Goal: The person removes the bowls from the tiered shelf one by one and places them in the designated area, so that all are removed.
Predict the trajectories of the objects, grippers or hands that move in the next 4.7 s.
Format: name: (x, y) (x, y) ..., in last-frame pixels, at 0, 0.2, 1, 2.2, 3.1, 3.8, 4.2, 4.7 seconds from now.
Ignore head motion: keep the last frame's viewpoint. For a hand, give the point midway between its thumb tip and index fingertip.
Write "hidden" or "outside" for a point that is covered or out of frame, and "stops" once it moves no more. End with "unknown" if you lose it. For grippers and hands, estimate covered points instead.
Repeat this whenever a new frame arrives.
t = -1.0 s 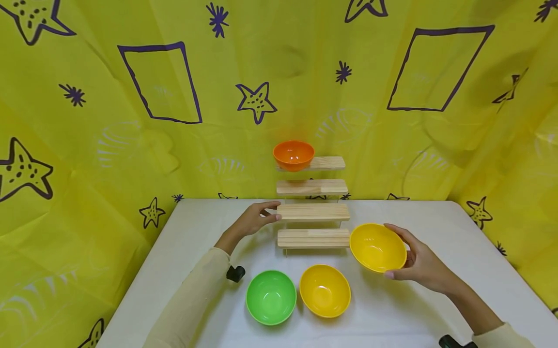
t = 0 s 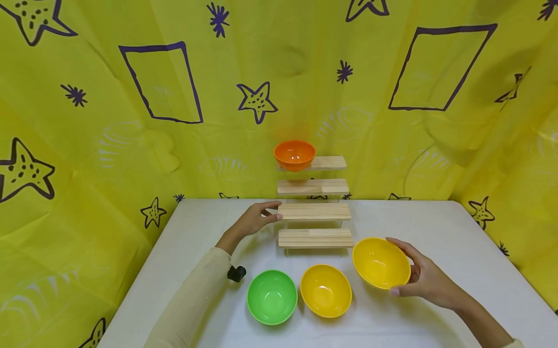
yellow bowl: (381, 264) (380, 269) (379, 278) (377, 286) stops
right hand: (391, 263) (391, 267) (390, 277) (388, 285) (388, 285) (390, 286) (396, 276) (403, 241)

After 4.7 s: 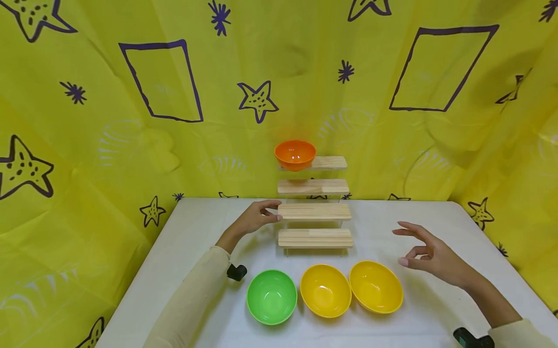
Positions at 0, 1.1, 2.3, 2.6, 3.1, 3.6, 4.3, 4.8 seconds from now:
orange bowl: (296, 155) (296, 155) (296, 155) (296, 155) (295, 155) (295, 154) (301, 155) (310, 160)
right hand: (403, 241) (346, 175) (311, 151) (307, 150) (303, 150) (304, 150) (311, 152) (320, 157)

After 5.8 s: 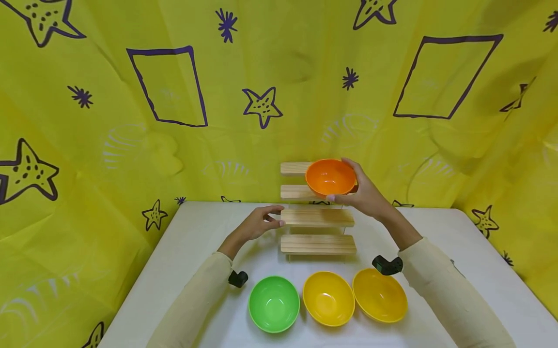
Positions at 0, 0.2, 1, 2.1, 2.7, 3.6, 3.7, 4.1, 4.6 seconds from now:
orange bowl: (330, 179) (333, 182) (347, 196) (364, 215) (374, 225) (388, 238) (390, 240) (397, 243) (407, 250)
right hand: (341, 177) (344, 181) (357, 196) (374, 215) (384, 226) (398, 239) (399, 240) (408, 244) (417, 249)

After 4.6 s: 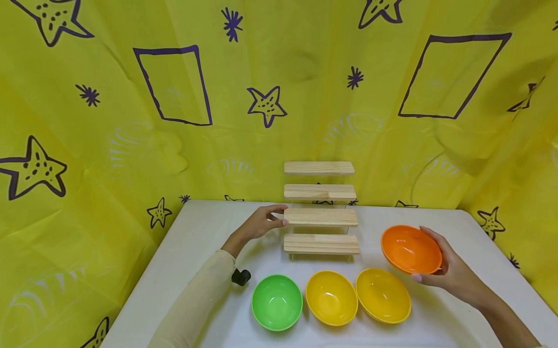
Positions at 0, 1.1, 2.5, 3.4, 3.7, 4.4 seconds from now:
orange bowl: (412, 250) (426, 264) (434, 281) (436, 286) stops
right hand: (422, 250) (437, 262) (444, 279) (446, 285) stops

